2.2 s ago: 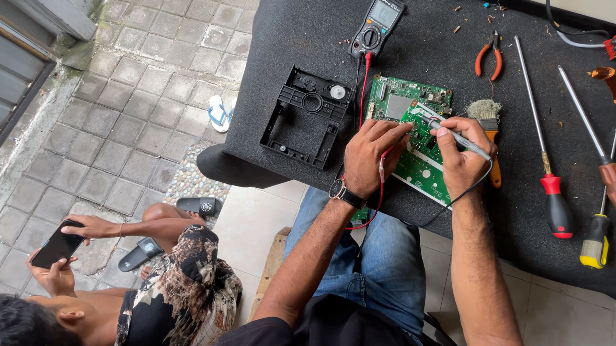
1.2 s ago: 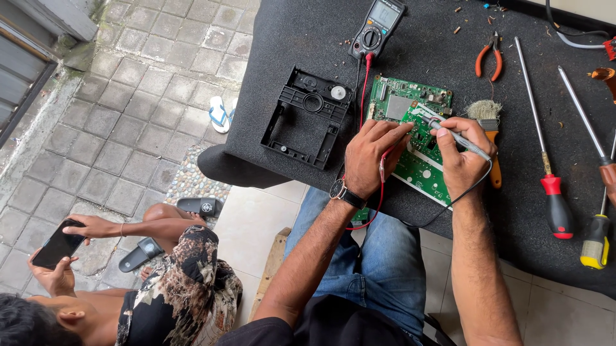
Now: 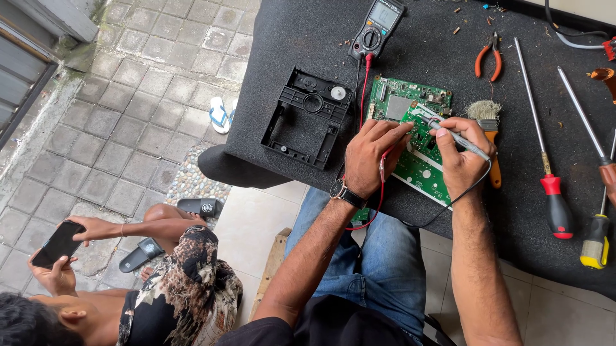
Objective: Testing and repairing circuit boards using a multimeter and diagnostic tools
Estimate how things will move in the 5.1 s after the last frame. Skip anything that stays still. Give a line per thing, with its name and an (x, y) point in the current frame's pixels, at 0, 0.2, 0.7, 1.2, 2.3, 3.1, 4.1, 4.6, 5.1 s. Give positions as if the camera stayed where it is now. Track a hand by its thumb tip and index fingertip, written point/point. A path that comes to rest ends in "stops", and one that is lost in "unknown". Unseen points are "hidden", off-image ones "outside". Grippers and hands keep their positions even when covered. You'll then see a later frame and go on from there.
red multimeter probe: (393, 146) (393, 146) (393, 147) (393, 147) (392, 147) (377, 135) (379, 153) (376, 159) (375, 159)
grey multimeter probe with black lead: (460, 139) (459, 140) (460, 140) (460, 140) (461, 140) (492, 205) (478, 180) (447, 151) (443, 154)
left hand: (408, 136)/(414, 126) (407, 136)/(414, 126) (408, 136)/(415, 126) (407, 136)/(414, 127) (408, 136)/(414, 125) (394, 126)/(396, 116) (399, 142)/(402, 131) (394, 147)/(397, 135) (393, 144)/(396, 134)
right hand: (440, 128)/(440, 126) (440, 129)/(440, 127) (441, 128)/(441, 127) (441, 128)/(441, 127) (442, 129)/(442, 127) (479, 195)/(480, 183) (472, 175)/(472, 152) (429, 140)/(425, 138) (425, 141)/(421, 139)

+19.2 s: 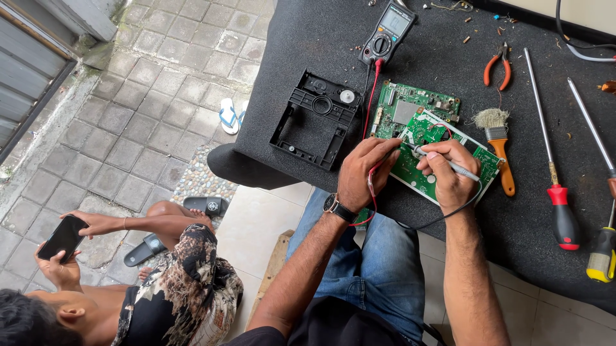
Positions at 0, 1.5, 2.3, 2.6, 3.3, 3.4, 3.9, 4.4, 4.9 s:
red multimeter probe: (381, 161) (377, 160) (390, 159) (411, 154) (418, 150) (418, 150) (416, 151) stops
grey multimeter probe with black lead: (447, 163) (472, 152) (512, 182) (508, 173) (502, 172) stops
left hand: (398, 152)/(402, 140) (394, 149)/(397, 140) (410, 150)/(415, 138) (434, 146)/(438, 136) (436, 143)/(442, 133) (435, 143)/(441, 134) (433, 142)/(438, 134) stops
right hand: (431, 152)/(423, 151) (465, 142)/(463, 131) (492, 163)/(494, 161) (490, 158)/(489, 155) (485, 158)/(485, 155) stops

